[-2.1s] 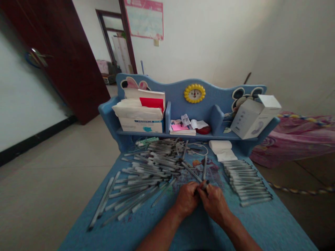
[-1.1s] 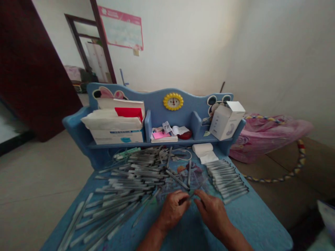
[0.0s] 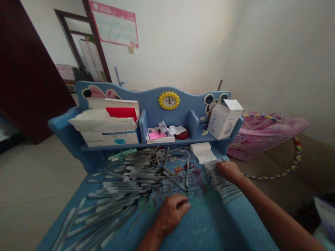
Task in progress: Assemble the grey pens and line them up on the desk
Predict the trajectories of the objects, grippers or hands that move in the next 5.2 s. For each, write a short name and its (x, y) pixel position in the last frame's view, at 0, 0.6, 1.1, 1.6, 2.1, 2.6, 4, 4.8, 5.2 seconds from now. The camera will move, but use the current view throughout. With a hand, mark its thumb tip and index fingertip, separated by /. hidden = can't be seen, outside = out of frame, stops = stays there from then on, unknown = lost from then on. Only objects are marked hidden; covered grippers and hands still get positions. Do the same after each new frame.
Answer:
left hand: (189, 205)/(190, 207) (188, 207)/(189, 210) (184, 203)/(184, 211) (184, 203)/(185, 212) (184, 205)/(185, 212) (184, 206)/(185, 211) (177, 195)/(177, 185) (171, 190)/(174, 186) (171, 190)/(174, 186)
right hand: (220, 167)/(219, 169) (204, 181)/(204, 185) (191, 190)/(191, 195) (179, 177)/(178, 181) (175, 161)/(174, 162) (170, 154)/(170, 152) (173, 180)/(176, 188) (174, 160)/(176, 159) (183, 161)/(182, 162)

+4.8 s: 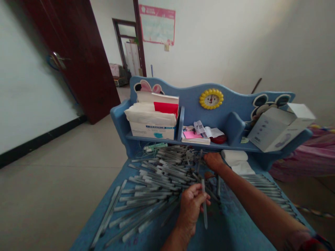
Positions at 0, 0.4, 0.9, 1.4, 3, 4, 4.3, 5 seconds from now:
translucent grey pen barrel: (204, 204) (205, 204) (205, 205) (208, 204) (211, 208) (206, 201) (207, 203) (202, 202)
thin pen refill: hidden (207, 162) (222, 173) (234, 171) hidden hidden hidden hidden
left hand: (207, 194)/(208, 190) (208, 194)/(209, 190) (209, 195)/(210, 192) (216, 202)/(217, 200) (215, 201)/(217, 200) (212, 196)/(210, 182) (213, 196)/(212, 184) (206, 189)/(206, 183)
right hand: (204, 160)/(206, 159) (216, 164)/(213, 165) (221, 176)/(221, 180) (228, 179)/(228, 182) (205, 167)/(203, 166) (209, 172)/(209, 177) (211, 181)/(212, 185) (213, 157)/(212, 157)

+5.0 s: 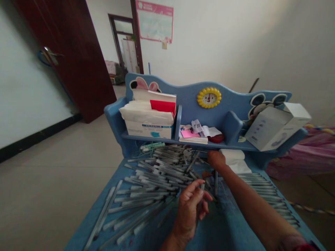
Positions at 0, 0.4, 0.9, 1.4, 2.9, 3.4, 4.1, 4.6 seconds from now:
translucent grey pen barrel: (199, 202) (197, 203) (198, 203) (199, 201) (198, 199) (205, 209) (211, 212) (211, 211)
small dark pen tip: hidden hidden hidden hidden (201, 164) (224, 195) (227, 194) (221, 198)
left hand: (203, 189)/(204, 183) (201, 188)/(201, 182) (202, 188)/(202, 181) (204, 188)/(204, 186) (204, 190)/(205, 189) (214, 201)/(214, 196) (219, 208)/(218, 201) (220, 210)/(221, 206)
right hand: (211, 157)/(210, 157) (210, 153)/(209, 153) (207, 157)/(208, 154) (208, 163)/(208, 160) (201, 165)/(200, 164) (226, 198)/(223, 193) (231, 198)/(228, 193) (225, 199)/(221, 195)

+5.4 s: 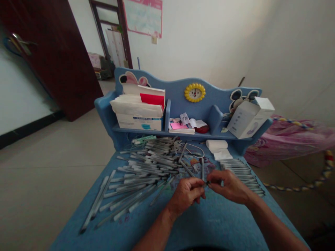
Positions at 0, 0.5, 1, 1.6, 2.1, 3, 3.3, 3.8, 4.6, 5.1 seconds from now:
translucent grey pen barrel: (196, 187) (198, 192) (199, 193) (198, 193) (199, 192) (199, 194) (202, 193) (204, 191) (184, 172) (180, 168)
left hand: (205, 190)/(206, 188) (207, 197)/(209, 197) (206, 202)/(209, 197) (206, 200)/(210, 197) (205, 200)/(209, 196) (206, 201)/(210, 199) (206, 198)/(209, 201) (207, 200)/(206, 201) (188, 174)/(189, 174) (183, 168)/(183, 169)
right hand: (210, 185)/(208, 187) (214, 191)/(216, 197) (210, 190)/(219, 204) (211, 192)/(213, 196) (210, 192)/(213, 197) (209, 193)/(215, 201) (210, 190)/(216, 200) (211, 181)/(218, 192) (198, 166)/(197, 168) (197, 168)/(193, 167)

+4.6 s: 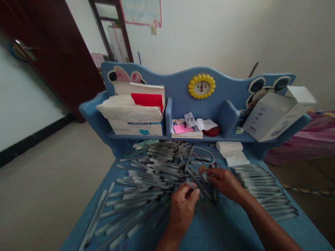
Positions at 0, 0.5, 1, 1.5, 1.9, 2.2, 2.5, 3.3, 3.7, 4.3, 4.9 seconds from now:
translucent grey pen barrel: (193, 187) (186, 182) (194, 174) (187, 163) (184, 162) (185, 163) (185, 162) (188, 165) (186, 168) (187, 168) (189, 165)
left hand: (198, 191)/(199, 190) (191, 183)/(191, 182) (198, 174)/(197, 174) (192, 164)/(191, 163) (189, 163)/(188, 162) (189, 163)/(188, 162) (189, 164)/(188, 163) (191, 166)/(190, 165) (190, 166)/(188, 168) (193, 167)/(190, 170) (195, 165)/(191, 171)
right hand: (209, 177)/(207, 179) (208, 178)/(202, 176) (210, 180)/(204, 176) (213, 179)/(204, 179) (209, 178)/(203, 176) (203, 174)/(203, 173) (202, 173)/(201, 173) (202, 175)/(202, 176) (201, 175)/(200, 176) (201, 174)/(202, 178) (202, 179)/(198, 175)

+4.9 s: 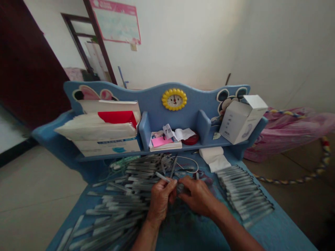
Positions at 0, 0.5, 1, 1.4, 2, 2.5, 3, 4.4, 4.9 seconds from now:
translucent grey pen barrel: (170, 181) (188, 197) (232, 177) (227, 177) hidden hidden hidden hidden hidden
left hand: (175, 180)/(173, 187) (180, 187)/(182, 200) (168, 179)/(169, 186) (158, 178)/(160, 179) (157, 178)/(155, 177) (158, 179)/(158, 178) (160, 180)/(161, 178) (153, 179)/(152, 176) (164, 180)/(166, 181)
right hand: (184, 195)/(180, 190) (196, 206)/(187, 205) (240, 184)/(233, 185) (232, 185)/(225, 184) (173, 170)/(174, 172) (176, 169)/(177, 172) (186, 186)/(185, 188) (163, 173)/(164, 171) (173, 187)/(176, 187)

